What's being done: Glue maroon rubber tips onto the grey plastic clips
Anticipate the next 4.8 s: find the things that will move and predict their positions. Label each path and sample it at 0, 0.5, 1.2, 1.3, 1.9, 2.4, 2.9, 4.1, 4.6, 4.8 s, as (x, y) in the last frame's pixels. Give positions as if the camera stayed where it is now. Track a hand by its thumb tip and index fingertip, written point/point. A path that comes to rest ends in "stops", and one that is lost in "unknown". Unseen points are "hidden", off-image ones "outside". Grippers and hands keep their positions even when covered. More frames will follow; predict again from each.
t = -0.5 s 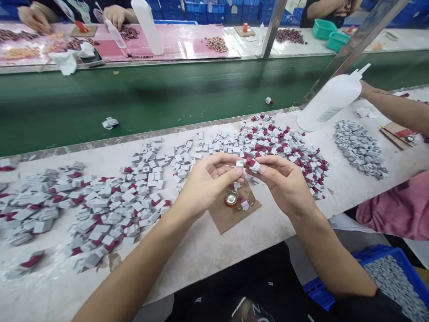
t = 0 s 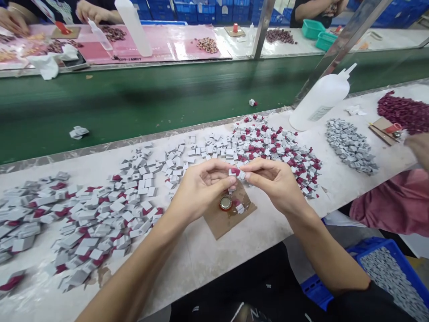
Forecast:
grey clip with maroon tip: (239, 174) (201, 114) (88, 127) stops
grey clip with maroon tip: (253, 103) (241, 98) (234, 116) (236, 143) (241, 203) (235, 212) (228, 210) (242, 188) (238, 178) (237, 154)
small grey plastic piece: hidden hidden hidden hidden hidden (213, 169) (202, 179) (232, 179) (231, 179) (230, 163)
left hand: (242, 179)/(237, 172) (205, 120)/(198, 121) (233, 134)/(234, 131) (234, 150)/(236, 150) (223, 189)/(229, 190) (212, 174)/(213, 172) (199, 183)/(205, 179) (240, 184)/(238, 178) (240, 187)/(238, 181) (239, 166)/(235, 164)
right hand: (242, 174)/(240, 170) (242, 111)/(240, 106) (233, 129)/(244, 126) (237, 153)/(247, 145) (248, 202)/(243, 200) (243, 208)/(235, 207) (239, 205)/(229, 205) (247, 182)/(247, 177) (238, 184)/(237, 180) (237, 164)/(233, 161)

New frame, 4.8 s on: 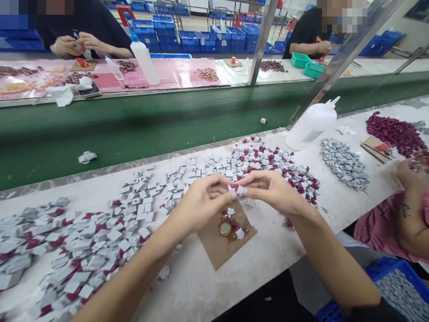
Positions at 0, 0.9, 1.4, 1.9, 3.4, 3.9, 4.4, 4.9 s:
grey clip with maroon tip: (239, 190) (17, 163) stops
grey clip with maroon tip: (263, 121) (239, 143) (234, 209) (235, 235) (231, 248) (244, 221) (244, 220) (239, 226)
small grey plastic piece: hidden hidden hidden hidden (208, 210) (228, 206) (233, 202) (230, 202)
left hand: (240, 192)/(237, 189) (226, 149)/(228, 139) (235, 206)/(237, 206) (191, 186)/(197, 183) (222, 216)/(217, 204) (236, 212)/(229, 204) (246, 210)/(235, 198) (242, 209)/(234, 200)
right hand: (238, 190)/(234, 185) (239, 143)/(241, 139) (241, 207)/(236, 202) (245, 229)/(241, 229) (239, 233)/(232, 232) (250, 205)/(247, 200) (247, 203)/(246, 198) (243, 203)/(240, 199)

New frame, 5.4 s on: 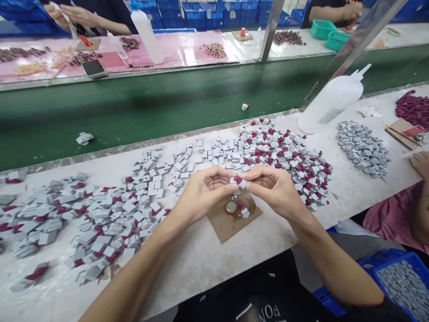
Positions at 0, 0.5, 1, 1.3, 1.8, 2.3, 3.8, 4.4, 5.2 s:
grey clip with maroon tip: (241, 182) (215, 131) (196, 93) (193, 102) (184, 116) stops
grey clip with maroon tip: (245, 106) (245, 106) (221, 106) (221, 110) (247, 158) (256, 193) (240, 211) (248, 185) (242, 189)
small grey plastic piece: (233, 181) (228, 164) hidden hidden hidden hidden hidden hidden hidden
small grey plastic piece: hidden hidden hidden hidden hidden hidden (215, 197) (236, 184) (235, 188)
left hand: (243, 189)/(239, 180) (236, 169)/(231, 164) (209, 114)/(208, 113) (202, 114)/(202, 110) (201, 143)/(202, 143) (205, 142)/(202, 139) (215, 202)/(218, 199) (245, 191)/(239, 180) (246, 195)/(242, 186)
right hand: (240, 185)/(241, 179) (233, 167)/(234, 163) (221, 112)/(219, 107) (221, 118)/(221, 112) (246, 166)/(248, 157) (255, 196)/(256, 190) (244, 208)/(238, 208) (252, 186)/(252, 178) (244, 191)/(241, 186)

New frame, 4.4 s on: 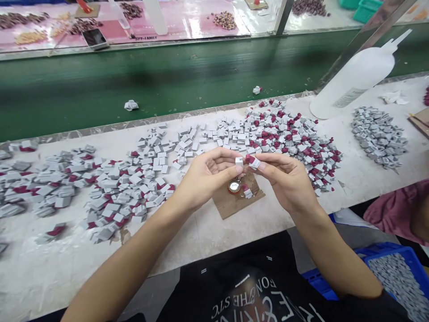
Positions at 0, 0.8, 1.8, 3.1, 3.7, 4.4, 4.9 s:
grey clip with maroon tip: (253, 161) (246, 167) (53, 114) stops
grey clip with maroon tip: (257, 89) (257, 89) (222, 93) (244, 188) (236, 187) (257, 158) (254, 160)
small grey plastic piece: hidden hidden hidden (229, 127) (220, 154) (247, 157) (247, 161)
left hand: (249, 168)/(243, 158) (249, 172)/(245, 165) (224, 99)/(221, 97) (233, 131)/(231, 128) (231, 160)/(223, 152) (255, 163)/(251, 154) (259, 170)/(252, 163)
right hand: (256, 164)/(257, 156) (248, 168)/(245, 164) (225, 108)/(219, 96) (246, 188)/(242, 189) (243, 188)/(240, 192) (266, 158)/(267, 156) (258, 165)/(260, 162)

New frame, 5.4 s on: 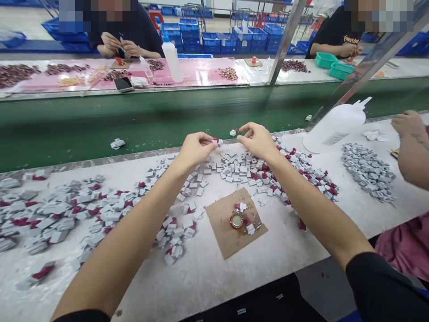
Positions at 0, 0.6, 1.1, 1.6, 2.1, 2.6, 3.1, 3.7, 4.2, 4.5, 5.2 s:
grey clip with maroon tip: (218, 142) (161, 153) (42, 175) stops
grey clip with maroon tip: (234, 132) (226, 133) (252, 190) hidden hidden hidden hidden hidden hidden hidden hidden
grey clip with maroon tip: hidden hidden hidden (188, 217) (224, 218) (258, 216) (246, 226) (258, 217) (268, 204) (265, 203) (214, 137)
small grey plastic piece: hidden hidden hidden hidden hidden hidden (227, 169) (233, 184) (254, 194) (253, 194) hidden
left hand: (220, 147)/(216, 144) (217, 133)/(215, 129) (219, 171)/(223, 166) (192, 221)/(188, 216) (224, 219)/(224, 216) (231, 181)/(230, 173) (229, 172)/(229, 170) (237, 190)/(236, 185) (257, 201)/(259, 193) (257, 201)/(258, 193) (214, 142)/(213, 140)
right hand: (236, 139)/(237, 135) (228, 133)/(229, 133) (254, 178)/(257, 176) (263, 220)/(262, 220) (252, 231)/(249, 217) (261, 218)/(259, 213) (251, 227)/(246, 227) (261, 216)/(261, 212) (272, 200)/(271, 196) (269, 200)/(268, 196) (235, 141)/(234, 136)

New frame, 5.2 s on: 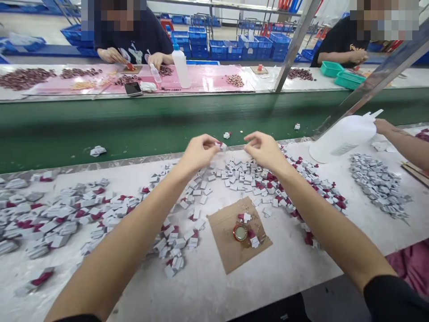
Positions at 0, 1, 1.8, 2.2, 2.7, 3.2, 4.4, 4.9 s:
grey clip with maroon tip: (221, 145) (182, 154) stops
grey clip with maroon tip: (227, 135) (249, 186) (250, 235) (251, 235) (261, 219) (265, 203) (232, 178) (206, 139)
grey clip with maroon tip: (297, 126) (297, 126) (297, 126) (297, 126) (297, 126) (297, 126) (297, 126) (213, 136)
small grey plastic piece: hidden hidden hidden (222, 201) (237, 212) (249, 202) (226, 179) hidden
left hand: (220, 149)/(219, 147) (248, 186)/(247, 181) (197, 189)/(199, 186) (230, 202)/(225, 197) (245, 216)/(238, 209) (257, 210)/(254, 197) (236, 190)/(231, 176) (209, 144)/(203, 140)
right hand: (241, 148)/(240, 143) (245, 193)/(245, 184) (255, 239)/(251, 237) (255, 237)/(251, 237) (263, 224)/(263, 220) (270, 208)/(268, 204) (233, 179)/(233, 177) (212, 138)/(210, 136)

